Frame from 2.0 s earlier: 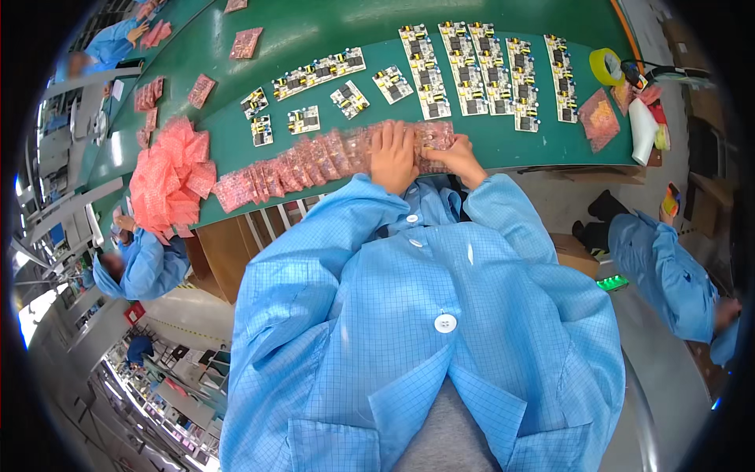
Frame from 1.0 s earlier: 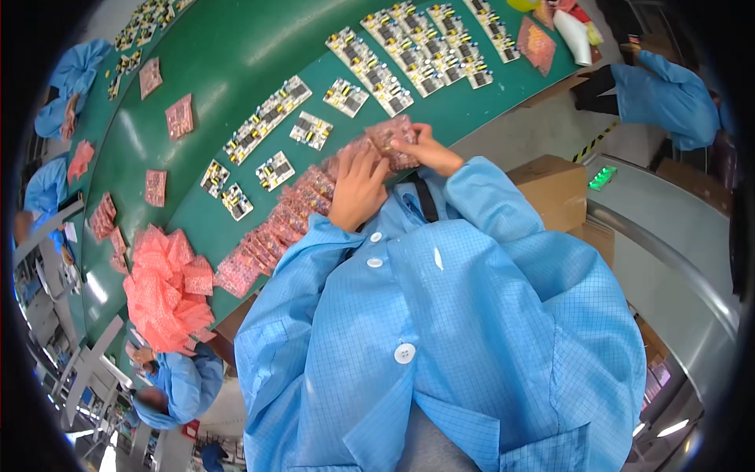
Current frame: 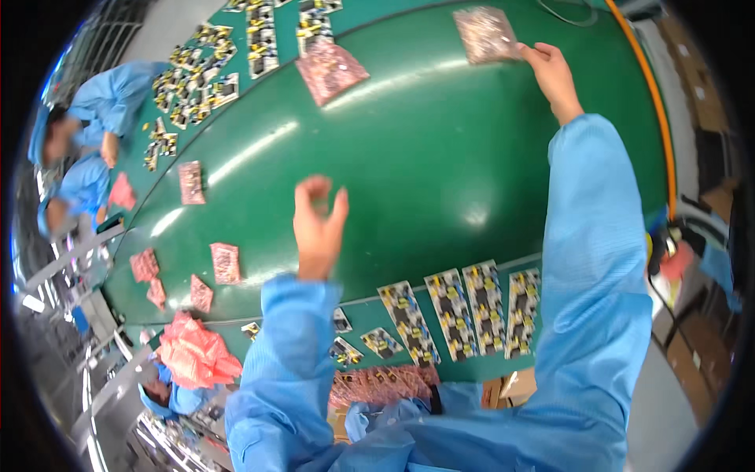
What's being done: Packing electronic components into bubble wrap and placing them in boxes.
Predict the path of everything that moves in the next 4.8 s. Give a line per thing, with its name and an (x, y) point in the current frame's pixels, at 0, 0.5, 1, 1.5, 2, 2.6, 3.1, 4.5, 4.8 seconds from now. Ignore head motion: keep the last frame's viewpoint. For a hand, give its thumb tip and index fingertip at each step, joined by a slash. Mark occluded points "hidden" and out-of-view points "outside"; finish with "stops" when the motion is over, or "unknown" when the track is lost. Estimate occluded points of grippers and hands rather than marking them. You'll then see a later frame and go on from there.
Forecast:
circuit board in pink bubble bag: (486, 34) (411, 93) (271, 283) (225, 317) (236, 390) (253, 390) (263, 390) hidden hidden
circuit board in pink bubble bag: (330, 72) (333, 93) (242, 300) (218, 332) (230, 399) (245, 397) (255, 397) hidden hidden
circuit board in pink bubble bag: (191, 183) (191, 183) (191, 183) (191, 183) (214, 207) (273, 400) (267, 391) hidden hidden
long row of pink bagged boards: (375, 385) (375, 385) (375, 385) (375, 385) (375, 385) (375, 385) (375, 385) (329, 345) (321, 345)
left hand: (341, 194)/(322, 183) (354, 104)/(319, 99) (278, 308)/(252, 271) (238, 330)/(217, 314) (242, 391)/(230, 385) (253, 391)/(250, 381) (259, 396)/(261, 379) (269, 392)/(241, 386) (262, 390)/(239, 384)
right hand: (516, 46)/(532, 45) (403, 98)/(413, 84) (274, 285)/(273, 264) (207, 213)/(223, 195) (203, 230)/(206, 230) (277, 407)/(279, 389) (269, 399)/(267, 382) (262, 374)/(275, 358) (262, 375)/(269, 354)

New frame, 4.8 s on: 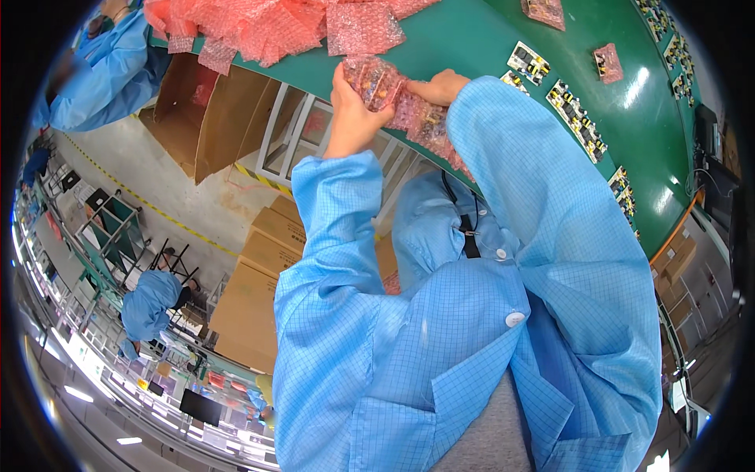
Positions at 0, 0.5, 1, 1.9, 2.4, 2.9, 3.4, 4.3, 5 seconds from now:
long row of pink bagged boards: (429, 127) (418, 127) (421, 126) (440, 129) (452, 141) (443, 136) (438, 140) (438, 148) (455, 150)
left hand: (391, 106)/(342, 65) (387, 106)/(334, 70) (385, 113)/(337, 79) (402, 116)/(385, 87) (385, 98)/(350, 80) (379, 85)/(368, 76) (378, 105)/(366, 77) (383, 96)/(359, 78) (410, 88)/(380, 59)
right hand: (401, 89)/(423, 79) (389, 110)/(432, 70) (395, 99)/(433, 75) (425, 98)/(443, 63) (445, 120)/(456, 88) (424, 105)/(445, 77) (403, 69)/(391, 48) (511, 91)/(505, 80) (498, 271)/(498, 271)

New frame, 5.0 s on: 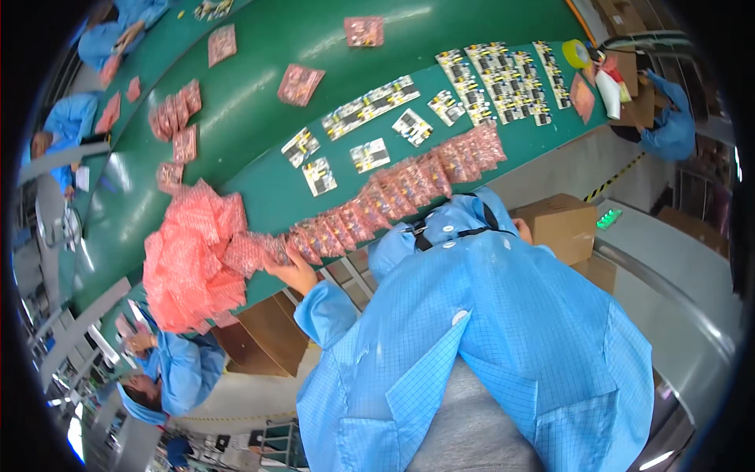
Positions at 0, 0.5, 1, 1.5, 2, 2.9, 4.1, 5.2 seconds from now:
circuit board in pink bubble bag: (363, 31) (363, 31) (363, 31) (363, 31) (363, 31) (363, 31) (344, 60) (259, 218)
circuit board in pink bubble bag: (300, 84) (300, 84) (300, 84) (300, 84) (300, 84) (300, 84) (341, 72) (266, 224)
long row of pink bagged boards: (387, 197) (387, 197) (387, 197) (387, 197) (387, 197) (387, 197) (387, 197) (361, 225)
left hand: (290, 248)/(267, 253) (272, 252)/(253, 255) (279, 258)/(271, 259) (274, 271)/(268, 274) (276, 266)/(291, 256) (286, 268)/(275, 273) (286, 267)/(272, 275) (275, 256)/(270, 256)
right hand: (508, 223)/(509, 222) (501, 168)/(500, 165) (505, 206)/(503, 212) (498, 198)/(504, 203) (269, 234)/(276, 227) (305, 181)/(296, 174) (331, 62)/(344, 68) (268, 203)/(251, 192)

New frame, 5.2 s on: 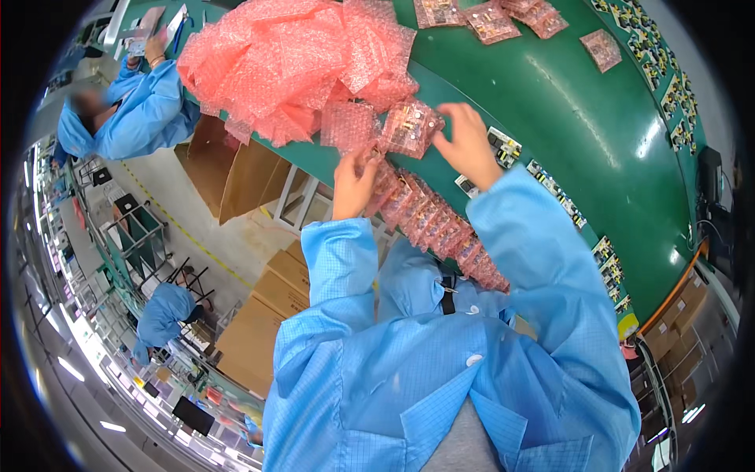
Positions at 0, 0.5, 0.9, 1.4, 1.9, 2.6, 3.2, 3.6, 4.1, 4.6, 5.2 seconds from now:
circuit board in pink bubble bag: (410, 125) (415, 124) (415, 124) (412, 122) (417, 122) (411, 133) (406, 143) stops
circuit board in pink bubble bag: (600, 50) (600, 50) (600, 50) (600, 50) (600, 50) (573, 101) (549, 97) (537, 85) (586, 108) (582, 120) (473, 92)
circuit board in pink bubble bag: (491, 21) (491, 21) (491, 21) (491, 21) (491, 21) (515, 39) (534, 81) (517, 76) (553, 116) (543, 122) (430, 90)
circuit board in pink bubble bag: (439, 12) (439, 12) (439, 12) (439, 12) (439, 12) (439, 12) (460, 26) (453, 29) (531, 105) (521, 116) (411, 81)
long row of pink bagged boards: (436, 224) (396, 210) (404, 212) (481, 239) stops
left hand: (371, 160)/(363, 150) (354, 162)/(364, 165) (345, 169)/(353, 164) (417, 129)/(377, 108) (424, 142)/(405, 110) (515, 51)/(517, 16) (490, 25)/outside (473, 35)/(438, 15) (542, 125)/(553, 87) (539, 138)/(544, 104) (451, 97)/(447, 84)
right hand: (438, 135)/(443, 108) (370, 172)/(381, 152) (388, 178)/(395, 157) (563, 144)/(562, 137) (610, 90)/(615, 97) (568, 107)/(568, 94) (543, 101)/(550, 92) (521, 93)/(543, 87) (543, 110)/(577, 118) (545, 136)/(565, 105) (447, 97)/(456, 90)

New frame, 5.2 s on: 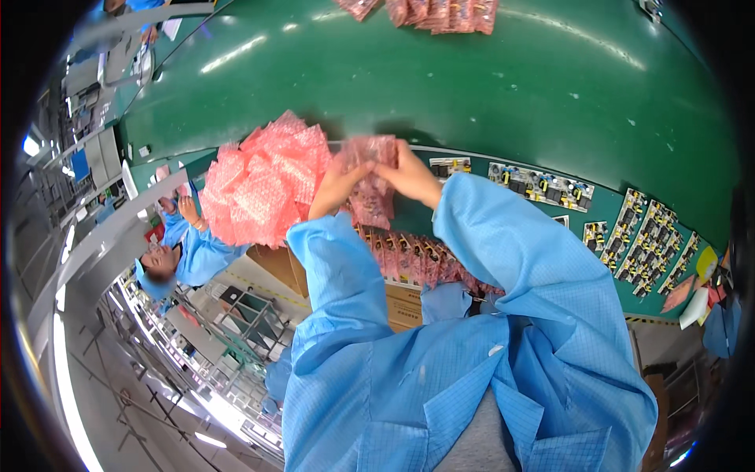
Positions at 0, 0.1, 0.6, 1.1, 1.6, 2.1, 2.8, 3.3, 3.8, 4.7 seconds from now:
circuit board in pink bubble bag: (373, 205) (373, 205) (373, 205) (373, 205) (381, 205) (389, 205) (371, 215) hidden hidden hidden
circuit board in pink bubble bag: (352, 159) (355, 149) (368, 164) hidden hidden hidden hidden hidden hidden hidden
small bunch of pink bagged boards: (431, 13) (431, 13) (431, 13) (431, 13) (431, 13) (431, 13) (431, 13) (467, 6) (470, 10) (485, 219)
left hand: (375, 165)/(373, 149) (376, 153)/(374, 136) (385, 173)/(371, 155) (382, 167)/(355, 154) (393, 172)/(358, 151) (372, 188)/(343, 176) (378, 208)/(349, 196) (410, 11)/outside (436, 2)/(438, 2) (470, 252)/(452, 196)
right hand: (376, 164)/(389, 142) (382, 154)/(392, 134) (384, 175)/(396, 151) (396, 181)/(409, 161) (402, 179)/(403, 156) (401, 211)/(415, 191) (427, 193)/(422, 186) (532, 30)/(545, 31) (513, 16)/(536, 21) (548, 221)/(504, 179)

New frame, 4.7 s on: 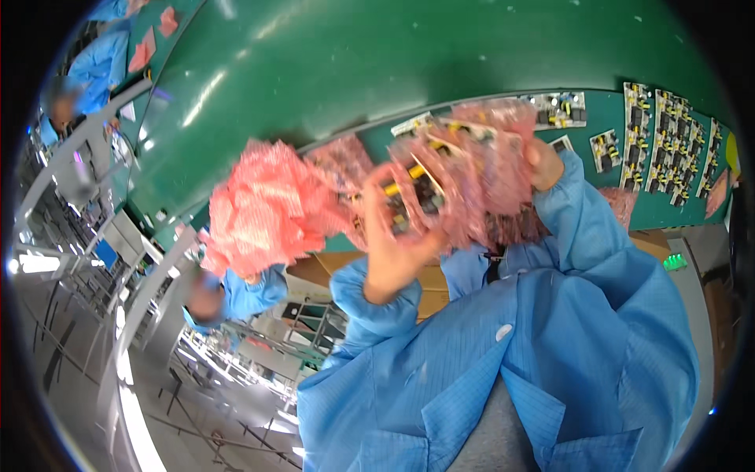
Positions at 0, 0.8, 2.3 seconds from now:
small bunch of pink bagged boards: (460, 175) (482, 408) (566, 400)
left hand: (444, 220)/(398, 169) (373, 214)/(345, 211) (560, 347)/(564, 288)
right hand: (524, 153)/(467, 123) (555, 353)/(489, 333) (568, 322)/(582, 274)

